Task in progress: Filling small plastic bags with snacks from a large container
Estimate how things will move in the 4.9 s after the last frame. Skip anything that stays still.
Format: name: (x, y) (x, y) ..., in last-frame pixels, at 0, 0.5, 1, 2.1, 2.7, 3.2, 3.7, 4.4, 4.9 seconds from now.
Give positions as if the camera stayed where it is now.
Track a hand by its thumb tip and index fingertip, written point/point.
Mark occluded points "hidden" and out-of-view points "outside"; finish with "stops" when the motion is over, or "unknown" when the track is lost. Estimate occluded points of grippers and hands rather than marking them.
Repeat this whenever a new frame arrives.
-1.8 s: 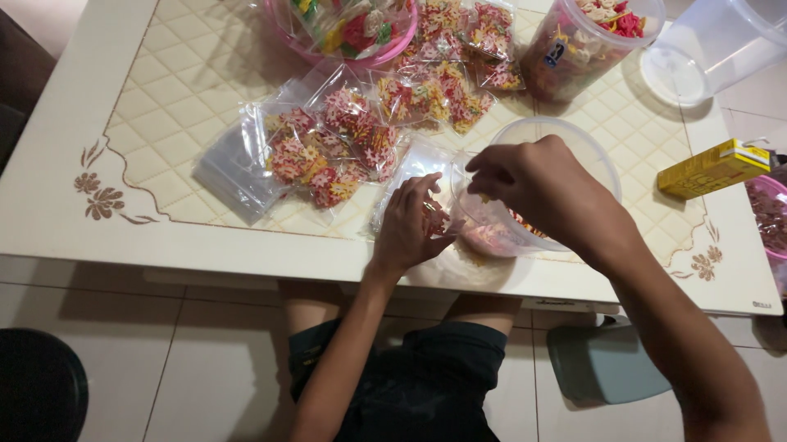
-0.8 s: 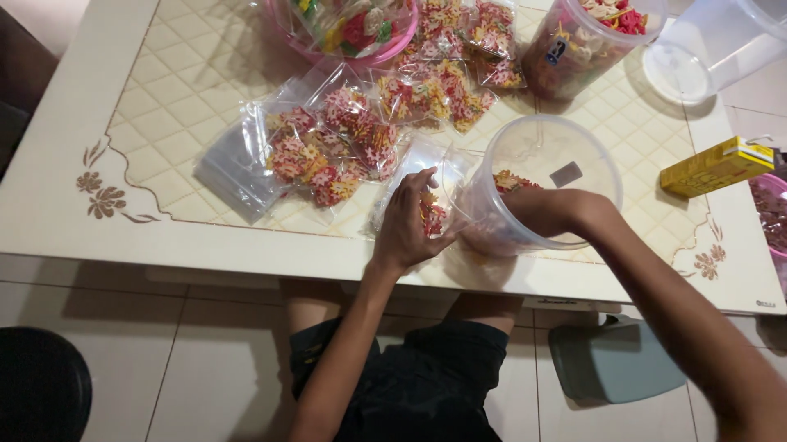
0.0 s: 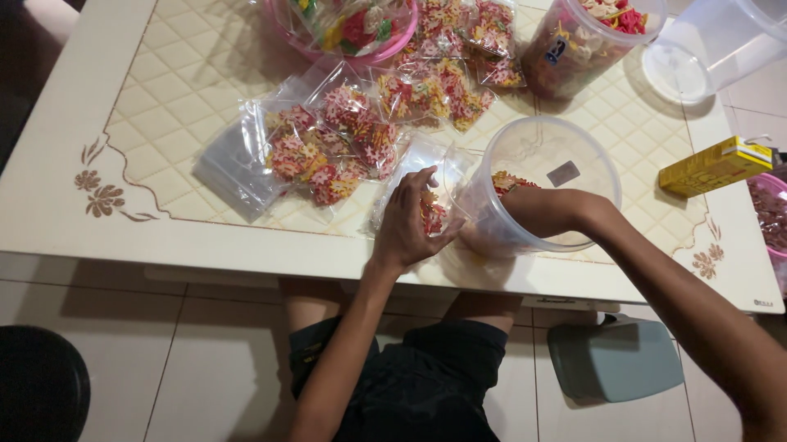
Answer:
large clear plastic snack container: (537, 188) (537, 188) (537, 188) (537, 188) (537, 188) (537, 188) (537, 188) (537, 188) (559, 160)
right hand: (500, 224)/(495, 230) (517, 156)/(517, 145) (466, 181)/(463, 167) (502, 239)/(495, 241) (503, 235)/(500, 238) (530, 165)/(528, 158) (473, 185)/(477, 177) (561, 163)/(589, 121) (595, 125)/(598, 106)

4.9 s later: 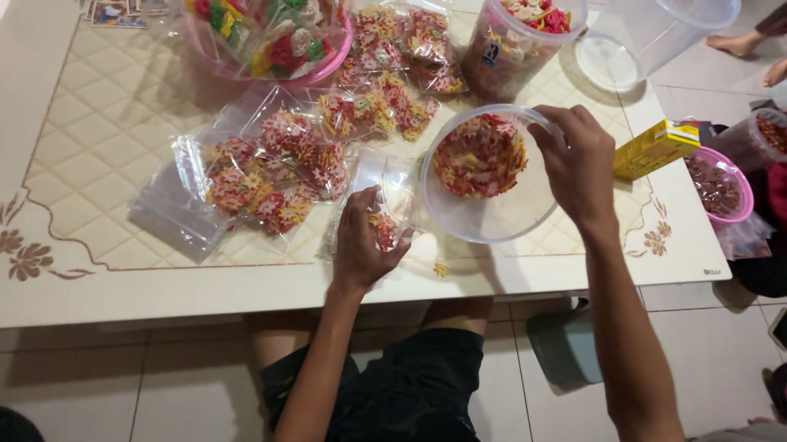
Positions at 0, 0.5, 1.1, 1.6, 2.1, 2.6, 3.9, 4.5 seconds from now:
large clear plastic snack container: (492, 172) (472, 167) (467, 160) stops
left hand: (407, 231)/(376, 189) (409, 232)/(378, 190) (410, 233)/(380, 192) (409, 233)/(380, 191) (417, 247)/(380, 191) (421, 270)/(380, 188) (433, 275)/(391, 192) (423, 258)/(387, 196)
right hand: (533, 126)/(533, 107) (524, 154)/(518, 140) (503, 174)/(526, 155) (507, 216)/(538, 216) (438, 184)/(451, 174) (448, 183)/(462, 183) (415, 212)/(408, 208) (442, 215)/(446, 193)

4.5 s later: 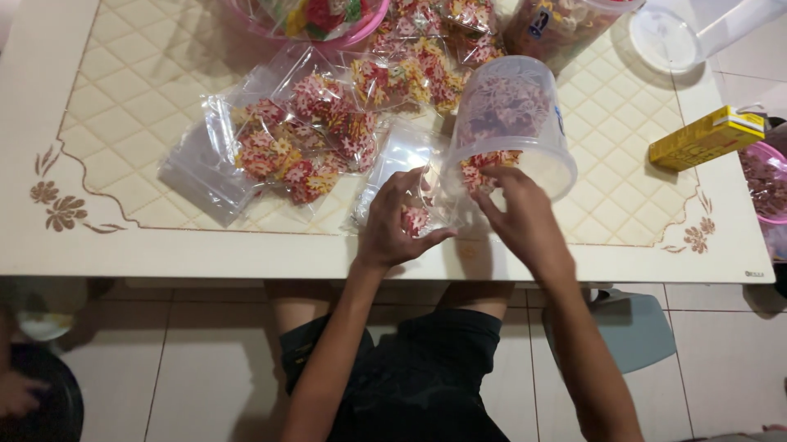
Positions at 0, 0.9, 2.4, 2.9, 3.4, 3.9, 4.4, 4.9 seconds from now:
left hand: (454, 234)/(422, 166) (455, 229)/(422, 165) (454, 228)/(422, 163) (456, 230)/(423, 164) (466, 246)/(424, 160) (465, 235)/(426, 168) stops
right hand: (474, 192)/(481, 169) (473, 183)/(478, 170) (491, 165)/(492, 155) (486, 198)/(491, 181) (446, 217)/(436, 195) (485, 204)/(473, 181) (474, 203)/(470, 184) (472, 183)/(474, 173)

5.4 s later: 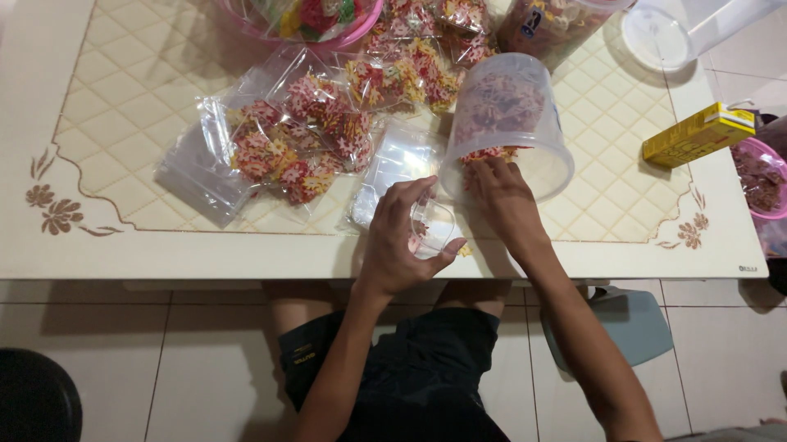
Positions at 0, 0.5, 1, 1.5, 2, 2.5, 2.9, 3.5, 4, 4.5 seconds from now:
small clear plastic bag of snacks: (427, 228) (427, 227) (430, 227) (430, 228) (437, 215) (437, 219) (419, 215) (407, 199) (401, 187) (404, 190)
left hand: (462, 241)/(431, 178) (462, 240)/(432, 177) (460, 239)/(433, 176) (464, 240)/(438, 176) (457, 233)/(435, 172) (458, 241)/(434, 173) (458, 221)/(423, 164) (434, 209)/(395, 152) (427, 201)/(386, 143) (431, 204)/(397, 147)
right hand: (473, 183)/(473, 169) (473, 181)/(473, 172) (478, 170)/(477, 155) (474, 174)/(479, 164) (478, 156)/(486, 150) (449, 217)/(455, 199) (471, 185)/(469, 176) (467, 188)/(469, 176) (476, 178)/(475, 166) (463, 168)/(466, 150)

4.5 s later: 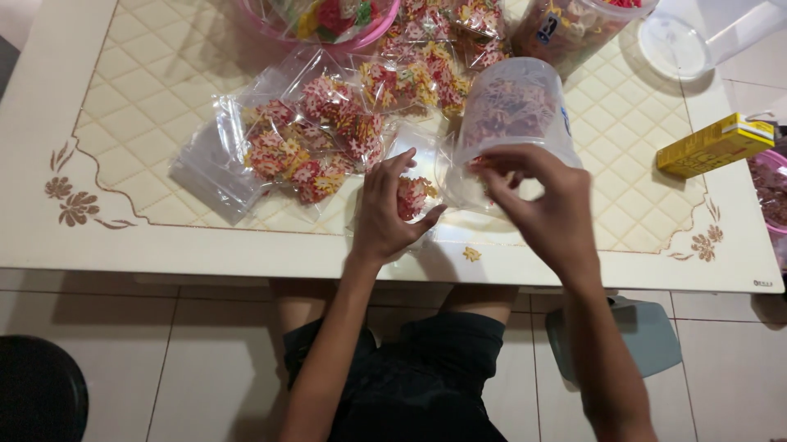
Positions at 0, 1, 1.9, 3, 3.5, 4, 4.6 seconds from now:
left hand: (444, 208)/(411, 151) (439, 210)/(401, 149) (441, 212)/(406, 154) (450, 226)/(415, 155) (443, 218)/(412, 154) stops
right hand: (478, 173)/(482, 155) (479, 165)/(483, 152) (494, 157)/(504, 150) (441, 179)/(433, 173) (484, 188)/(497, 160) (488, 175)/(489, 165) (496, 168)/(501, 157)

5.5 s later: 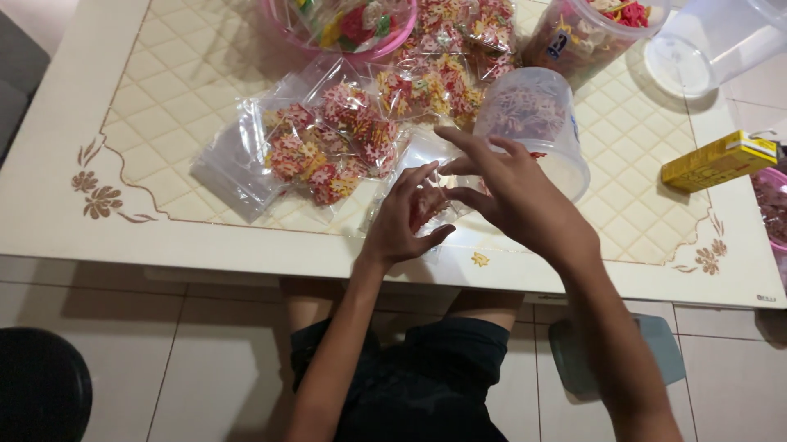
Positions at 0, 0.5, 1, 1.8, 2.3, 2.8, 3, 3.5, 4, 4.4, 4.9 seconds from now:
right hand: (454, 197)/(437, 131) (494, 185)/(495, 163) (488, 188)/(491, 173) (505, 194)/(505, 182) (453, 180)/(454, 168) (477, 195)/(473, 181) (483, 185)/(481, 163) (487, 210)/(507, 176) (488, 204)/(490, 181) (492, 197)/(491, 177) (501, 181)/(494, 175)

